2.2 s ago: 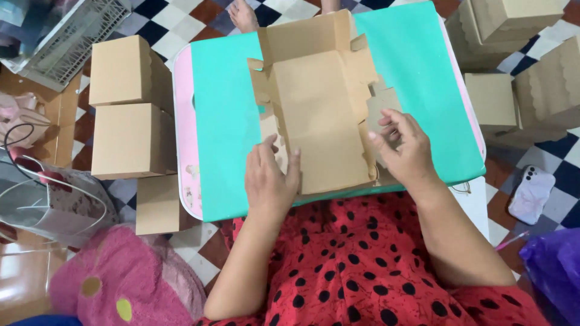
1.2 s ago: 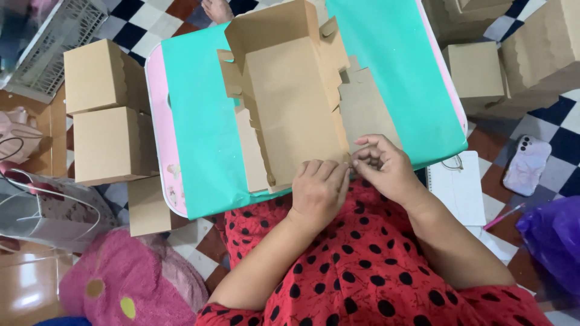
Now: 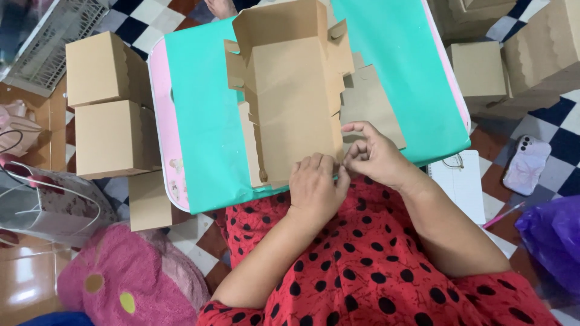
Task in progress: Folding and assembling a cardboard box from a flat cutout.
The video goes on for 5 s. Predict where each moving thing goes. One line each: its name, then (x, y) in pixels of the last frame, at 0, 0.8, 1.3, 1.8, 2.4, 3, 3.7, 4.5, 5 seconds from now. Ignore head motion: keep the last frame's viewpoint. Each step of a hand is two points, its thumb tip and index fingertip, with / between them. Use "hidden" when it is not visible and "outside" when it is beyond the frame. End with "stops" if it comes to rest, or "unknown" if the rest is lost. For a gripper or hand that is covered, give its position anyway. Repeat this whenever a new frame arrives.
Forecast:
brown cardboard box cutout: (292, 98) (291, 96) (292, 94) (293, 94) (288, 92) (285, 88) (285, 91) (283, 91) (287, 85)
left hand: (341, 174)/(333, 171) (336, 168)/(331, 169) (335, 167)/(329, 166) (337, 166)/(332, 165) (323, 159)/(320, 161) (320, 160)/(315, 140) (318, 162)/(316, 139) (313, 160)/(310, 141) (290, 170)/(293, 149)
right hand: (347, 165)/(343, 129) (346, 165)/(344, 144) (343, 164)/(345, 146) (344, 160)/(344, 133) (335, 154)/(336, 130) (329, 159)/(328, 125) (328, 162)/(328, 128) (329, 158)/(328, 129) (341, 149)/(341, 127)

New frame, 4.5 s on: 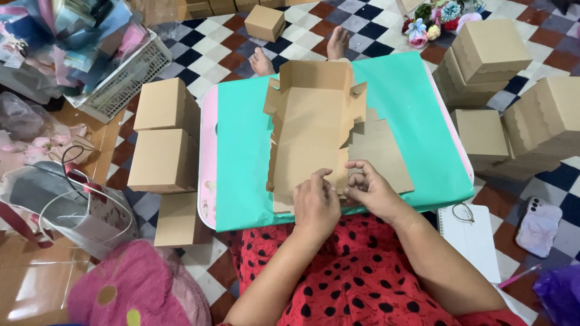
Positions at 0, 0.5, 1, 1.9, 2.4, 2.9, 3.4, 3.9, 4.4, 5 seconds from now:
brown cardboard box cutout: (310, 131) (314, 126) (324, 121) (330, 126) (337, 117) (327, 128) (330, 130) (349, 117) (336, 119) (339, 120)
left hand: (330, 190)/(329, 173) (310, 196)/(314, 176) (315, 186)/(318, 184) (348, 186)/(351, 181) (332, 177)/(332, 173) (344, 181)/(345, 186) (348, 194)/(343, 195) (359, 191)/(353, 179) (340, 193)/(336, 185) (340, 194)/(337, 194)
right hand: (343, 192)/(345, 167) (355, 184)/(356, 165) (389, 160)/(401, 141) (360, 191)/(362, 184) (372, 182)/(373, 180) (361, 192)/(360, 192) (358, 196)/(361, 193) (352, 194)/(355, 193) (354, 190)/(355, 191) (346, 190)/(345, 192)

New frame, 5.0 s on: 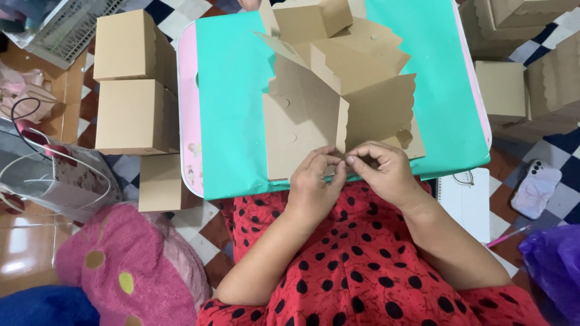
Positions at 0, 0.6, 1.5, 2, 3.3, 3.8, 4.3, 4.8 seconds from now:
brown cardboard box cutout: (346, 72) (349, 73) (335, 79) stops
left hand: (342, 163)/(338, 163) (336, 162)/(334, 162) (332, 160)/(331, 160) (334, 162)/(334, 162) (329, 158)/(327, 160) (329, 161)/(327, 161) (336, 160)/(332, 160) (333, 157)/(331, 158)

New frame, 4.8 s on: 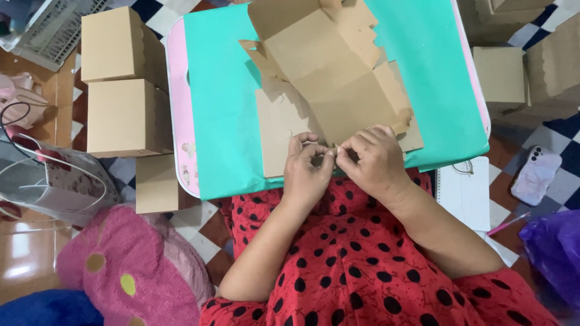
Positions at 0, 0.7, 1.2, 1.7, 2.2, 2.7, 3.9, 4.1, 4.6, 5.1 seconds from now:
brown cardboard box cutout: (328, 71) (324, 69) (318, 70) (321, 76) (349, 74) (338, 108) (334, 129) (334, 129) (330, 131) (329, 130)
left hand: (330, 153)/(328, 154) (317, 156)/(325, 140) (330, 169)/(324, 143) (322, 173)/(333, 162) (268, 148)/(241, 127) (277, 119)/(224, 105) (299, 132)/(312, 90) (307, 124)/(308, 91) (311, 121)/(308, 87) (313, 122)/(306, 84)
right hand: (342, 147)/(347, 152) (328, 207)/(321, 161) (348, 192)/(366, 136) (347, 157)/(337, 141) (430, 105)/(437, 89) (417, 140)/(459, 107) (380, 30)/(381, 1) (351, 38)/outside (315, 99)/(321, 56) (331, 132)/(339, 89)

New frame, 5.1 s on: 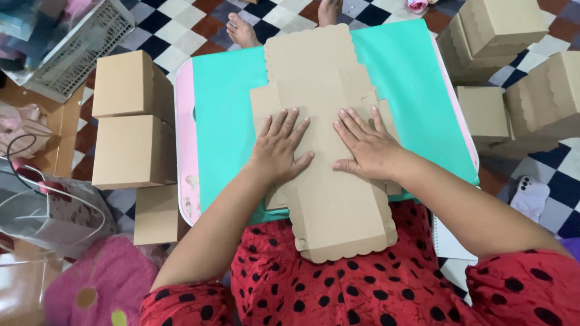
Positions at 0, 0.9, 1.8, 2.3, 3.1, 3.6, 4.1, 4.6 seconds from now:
brown cardboard box cutout: (328, 163) (331, 162) (355, 159) (366, 134) (341, 170) (345, 163) (345, 161) (346, 154)
left hand: (312, 156)/(305, 120) (312, 156)/(303, 121) (275, 142)/(279, 112) (279, 135)/(269, 95) (257, 230)/(265, 207) (275, 233)/(274, 213) (271, 232)/(276, 220) (273, 198)/(260, 208)
right hand: (330, 165)/(336, 124) (355, 246)/(341, 232) (422, 204)/(411, 211) (425, 206)/(421, 210) (408, 191)/(424, 154) (347, 224)/(334, 213) (351, 210)/(335, 202) (333, 180)/(342, 133)

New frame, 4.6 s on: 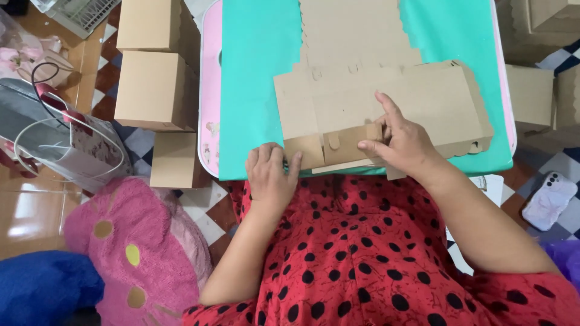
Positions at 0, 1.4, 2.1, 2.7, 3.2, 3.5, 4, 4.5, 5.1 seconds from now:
brown cardboard box cutout: (381, 116) (363, 113) (362, 107) (362, 112) (369, 116) (364, 118) (355, 116) (367, 121) (358, 124)
left hand: (297, 154)/(282, 162) (330, 183)/(319, 157) (355, 194)/(346, 163) (371, 190)/(363, 155) (370, 187)/(364, 154) (364, 186)/(356, 155) (384, 199)/(379, 162) (367, 205)/(355, 161) (216, 194)/(177, 185)
right hand: (362, 144)/(380, 94) (381, 151)/(375, 153) (398, 163)/(395, 158) (387, 141)/(395, 123) (377, 196)/(395, 153) (416, 174)/(420, 159) (399, 168)/(402, 158) (402, 171)/(404, 146) (346, 213)/(332, 192)

